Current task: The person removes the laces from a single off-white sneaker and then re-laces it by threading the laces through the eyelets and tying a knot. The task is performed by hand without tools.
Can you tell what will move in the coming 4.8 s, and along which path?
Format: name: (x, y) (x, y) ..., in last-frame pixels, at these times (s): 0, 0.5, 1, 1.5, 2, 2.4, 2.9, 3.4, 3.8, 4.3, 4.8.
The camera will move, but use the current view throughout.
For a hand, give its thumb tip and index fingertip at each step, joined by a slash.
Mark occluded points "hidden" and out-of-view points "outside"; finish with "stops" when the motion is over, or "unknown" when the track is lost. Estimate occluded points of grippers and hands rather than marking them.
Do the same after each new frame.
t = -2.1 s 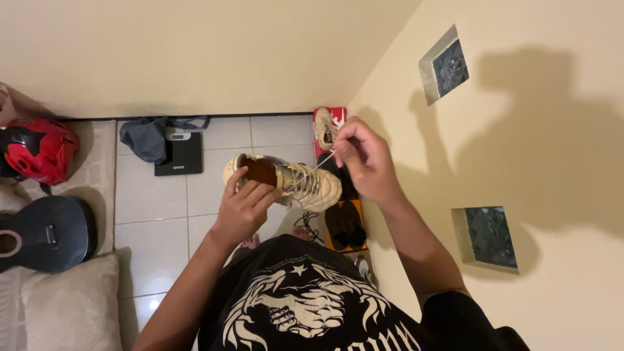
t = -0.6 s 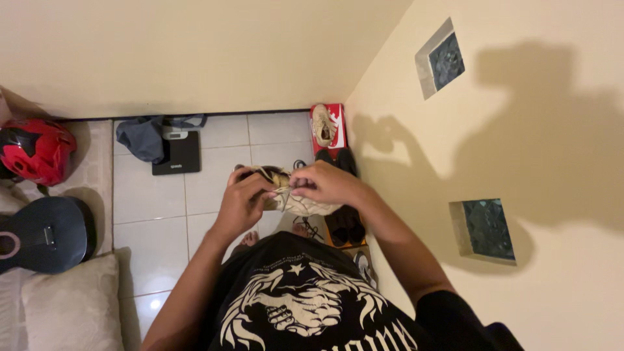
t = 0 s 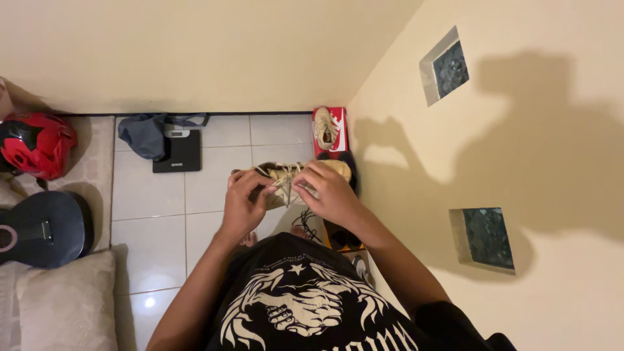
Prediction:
off-white sneaker: (291, 182) (291, 177) (290, 178) (303, 180) (307, 179) (311, 177) (307, 176) (294, 170) (300, 179) (295, 181) (271, 174)
off-white shoelace: (287, 181) (291, 177) (293, 171) (304, 176) (308, 175) (313, 174) (310, 172) (292, 168) (300, 176) (295, 173) (278, 169)
left hand: (273, 189)/(270, 184) (274, 191)/(273, 188) (267, 195)/(271, 192) (262, 189)/(265, 179) (261, 193)/(267, 189) (262, 192)/(263, 184) (291, 208)/(281, 199) (280, 201)/(269, 195) (271, 199)/(264, 188) (262, 180)/(262, 172) (237, 170)/(238, 167)
right hand: (298, 188)/(300, 183) (293, 194)/(305, 177) (322, 176)/(336, 145) (341, 164)/(333, 158) (350, 162)/(339, 155) (358, 163)/(347, 154) (350, 165)/(338, 157) (294, 210)/(292, 200) (331, 164)/(318, 157) (330, 171)/(316, 160) (320, 208)/(318, 216)

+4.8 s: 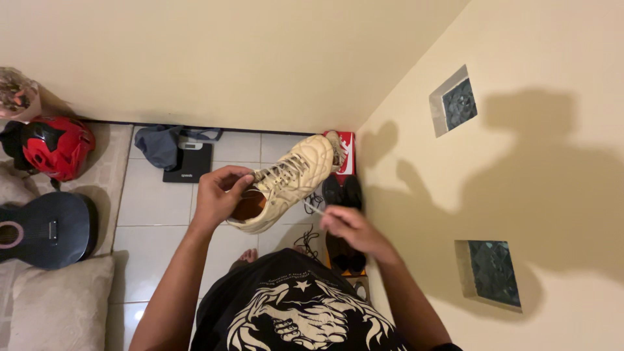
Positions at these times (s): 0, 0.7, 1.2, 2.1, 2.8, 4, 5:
off-white sneaker: (283, 183) (299, 208) (305, 220) (300, 214) (305, 225) (289, 188) (304, 176)
off-white shoelace: (289, 179) (306, 207) (312, 221) (306, 224) (307, 214) (296, 186) (302, 177)
left hand: (251, 177)/(251, 173) (274, 196)/(277, 193) (276, 213)/(287, 209) (282, 228)/(291, 213) (283, 199)/(286, 198) (261, 182)/(262, 180) (278, 194)/(278, 191)
right hand: (326, 221)/(323, 229) (335, 216)/(330, 211) (328, 209)/(327, 202) (311, 215)/(312, 210) (301, 199)/(294, 197) (343, 213)/(348, 213) (331, 182)/(321, 188)

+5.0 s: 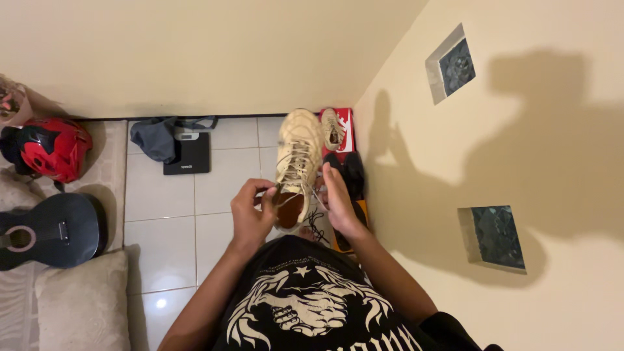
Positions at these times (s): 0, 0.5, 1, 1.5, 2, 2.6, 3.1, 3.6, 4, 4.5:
off-white sneaker: (297, 168) (287, 177) (262, 167) (259, 158) (251, 160) (253, 164) (274, 176) (254, 174) stops
off-white shoelace: (295, 170) (286, 177) (266, 176) (259, 168) (256, 166) (265, 174) (275, 177) (261, 179) stops
left hand: (273, 189)/(272, 186) (254, 171)/(280, 169) (254, 159)/(273, 155) (252, 154)/(264, 146) (239, 159)/(260, 144) (240, 158)/(260, 148) (257, 161)/(281, 158) (225, 172)/(248, 155) (221, 172)/(248, 153) (218, 169)/(254, 152)
right hand: (327, 170)/(318, 178) (304, 166)/(292, 175) (302, 209)/(308, 205) (270, 233)/(272, 230) (294, 197)/(293, 193) (316, 199)/(319, 208) (289, 210)/(296, 169) (295, 200)/(288, 193) (300, 189)/(284, 185) (301, 203)/(297, 197)

